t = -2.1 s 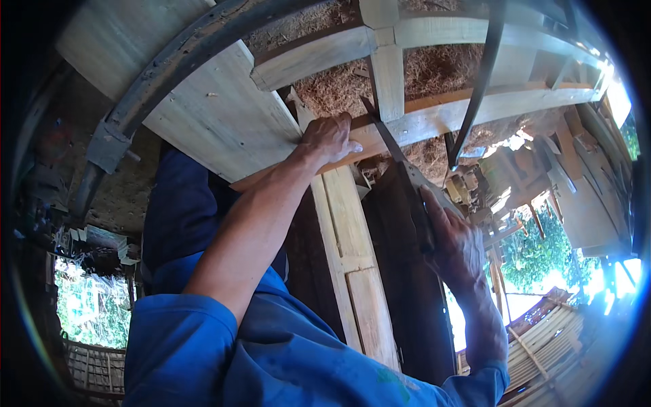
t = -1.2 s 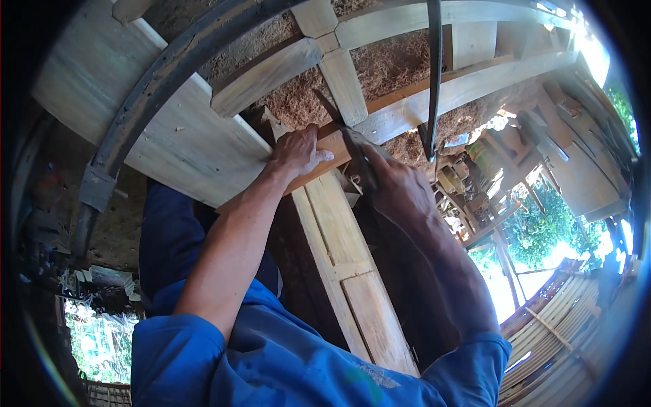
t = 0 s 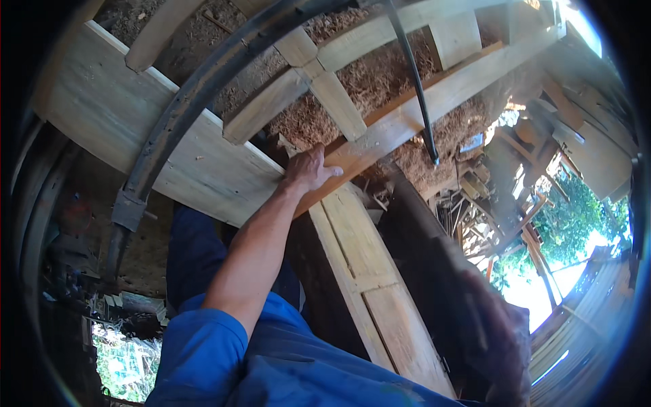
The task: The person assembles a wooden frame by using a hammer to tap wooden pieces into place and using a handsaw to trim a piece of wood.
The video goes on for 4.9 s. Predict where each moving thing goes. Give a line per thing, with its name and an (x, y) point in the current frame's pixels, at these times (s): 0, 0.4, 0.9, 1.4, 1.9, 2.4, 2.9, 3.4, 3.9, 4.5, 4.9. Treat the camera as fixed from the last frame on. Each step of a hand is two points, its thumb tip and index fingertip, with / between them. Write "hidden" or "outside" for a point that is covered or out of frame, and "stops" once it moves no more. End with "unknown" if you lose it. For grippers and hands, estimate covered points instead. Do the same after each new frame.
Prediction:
handsaw with grey handle: (442, 249) (527, 77) (466, 33) (460, 48) stops
hammer with wooden handle: hidden hidden hidden hidden (580, 32) (388, 231) (370, 204) (391, 231) (392, 224) (528, 163) hidden
long thin metal bar clamp: (392, 12) (392, 12) (392, 12) (392, 12) (392, 12) (392, 12) outside outside outside outside hidden
left hand: (341, 169)/(318, 150) (343, 151)/(326, 133) (317, 0)/outside (321, 29)/outside (319, 26)/(289, 3) (378, 52)/outside (392, 88)/(374, 52) (391, 93)/(371, 52) (389, 90)/(382, 58) unknown
right hand: (471, 286)/(461, 237) (497, 115)/(531, 93) (444, 50)/(465, 31) unknown

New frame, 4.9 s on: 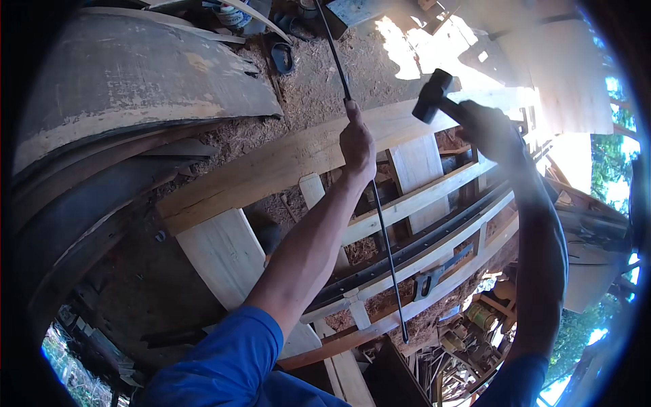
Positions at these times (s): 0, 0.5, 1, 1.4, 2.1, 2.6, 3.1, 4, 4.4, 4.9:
hammer with wooden handle: (463, 115) (388, 59) (390, 51) (381, 67) (400, 37) (423, 79) (390, 352) (358, 364) (364, 369) (359, 376)
long thin metal bar clamp: (370, 178) (387, 177) (394, 173) (394, 175) (396, 171) (396, 177) (373, 219) (391, 289) stops
left hand: (347, 104)/(361, 137) (363, 114)/(375, 132) (377, 116)/(380, 134) (369, 116)/(381, 138) (378, 115)/(385, 137) (365, 112)/(379, 135) (370, 162)/(357, 161) (361, 306)/(353, 301) stops
right hand: (460, 133)/(459, 113) (395, 73)/(380, 65) (402, 57)/(392, 52) (391, 69)/(380, 64) (403, 45)/(393, 39) (418, 91)/(412, 80) (376, 347)/(378, 342) (351, 356)/(352, 354) (366, 358)/(364, 359) (352, 368)/(353, 368)

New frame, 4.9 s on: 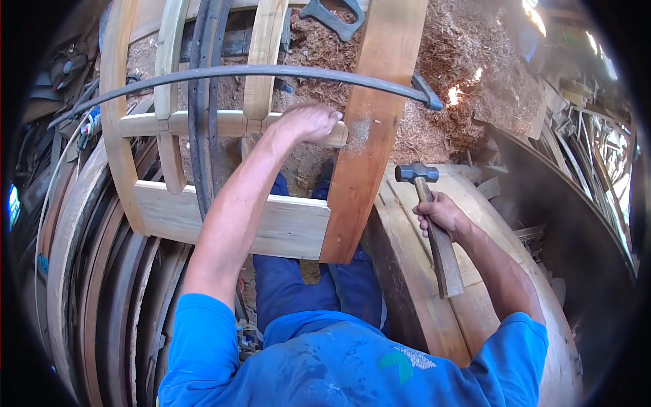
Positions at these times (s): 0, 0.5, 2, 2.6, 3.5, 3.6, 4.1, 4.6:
handsaw with grey handle: (331, 14) hidden hidden hidden outside (495, 16) (410, 149) (391, 160)
hammer with wooden handle: (432, 219) (371, 237) (326, 226) (314, 229) stops
left hand: (339, 115)/(328, 121) (346, 136)/(339, 113) (333, 146)/(336, 139) (335, 153)/(330, 161) (284, 90)/(253, 82) (278, 91)/(247, 85) (293, 81)/(266, 85) (294, 85)/(264, 84)
right hand: (415, 210)/(420, 209) (356, 232)/(365, 230) (326, 238)/(330, 248) (335, 106)/(334, 123) outside (524, 67)/(523, 15) (441, 207)/(444, 155) (405, 206)/(412, 165)

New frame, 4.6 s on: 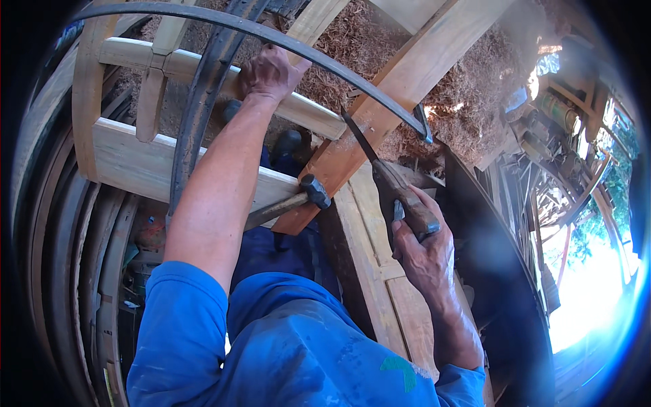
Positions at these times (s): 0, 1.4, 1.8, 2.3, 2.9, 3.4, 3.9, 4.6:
handsaw with grey handle: (384, 175) (369, 150) (371, 156) (363, 147) (367, 170) (357, 139) (358, 142) (352, 136)
left hand: (308, 63)/(277, 49) (308, 58)/(276, 46) (307, 61)/(274, 46) (300, 54)/(274, 46) (293, 54)/(267, 47) (301, 51)/(272, 43) stops
right hand: (398, 224)/(407, 192) (378, 179)/(379, 158) (381, 190)/(381, 171) (365, 181)/(370, 161) (369, 210)/(376, 181) (357, 182)/(366, 156) (359, 177)/(368, 146) (361, 176)/(363, 151)

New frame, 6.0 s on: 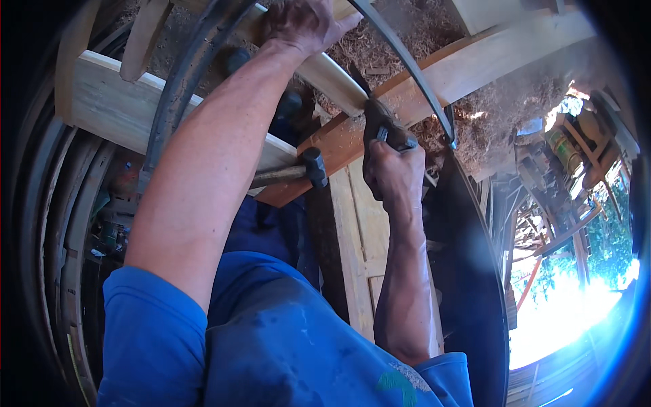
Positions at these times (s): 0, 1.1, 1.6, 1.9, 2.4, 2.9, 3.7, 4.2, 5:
handsaw with grey handle: (374, 110) (389, 143) (390, 159) (430, 269) (328, 197) (323, 161) (316, 142) (319, 153) (318, 146)
left hand: (349, 13)/(334, 9) (351, 8)/(323, 0) (350, 14)/outside (348, 10)/outside (319, 46)/(312, 18) (358, 137)/(338, 125) stops
right hand: (377, 146)/(375, 146) (381, 186)/(384, 171) (382, 213)/(386, 194) (417, 340)/(441, 303) (391, 250)/(380, 207) (384, 213)/(374, 168) (378, 188)/(366, 147) (384, 200)/(373, 162) (373, 192)/(372, 160)

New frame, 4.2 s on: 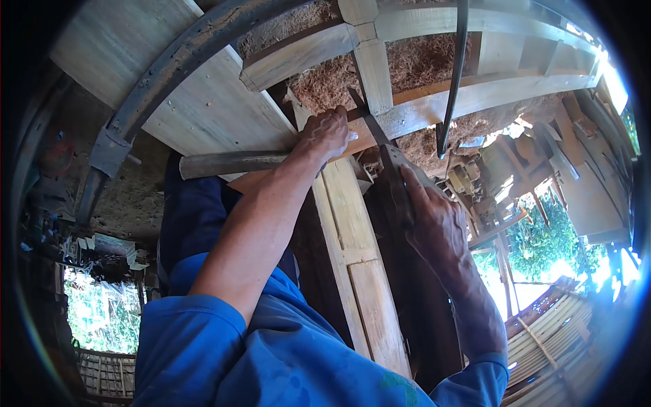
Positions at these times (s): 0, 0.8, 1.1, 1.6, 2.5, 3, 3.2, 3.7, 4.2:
handsaw with grey handle: (387, 151) (385, 144) (376, 120) (377, 121) (393, 131) (563, 198) (525, 113) (514, 72) (514, 72)
left hand: (352, 135)/(339, 121) (353, 136)/(338, 121) (356, 134)/(339, 119) (356, 131)/(340, 114) (353, 135)/(337, 119) (341, 125)/(329, 106) (412, 8)/outside outside outside
right hand: (410, 199)/(407, 166) (400, 192)/(402, 163) (387, 155)/(388, 130) (383, 152)/(384, 125) (396, 181)/(395, 145) (523, 230)/(554, 211) (486, 122)/(514, 117) (405, 132)/(400, 133) (264, 140)/(269, 156)

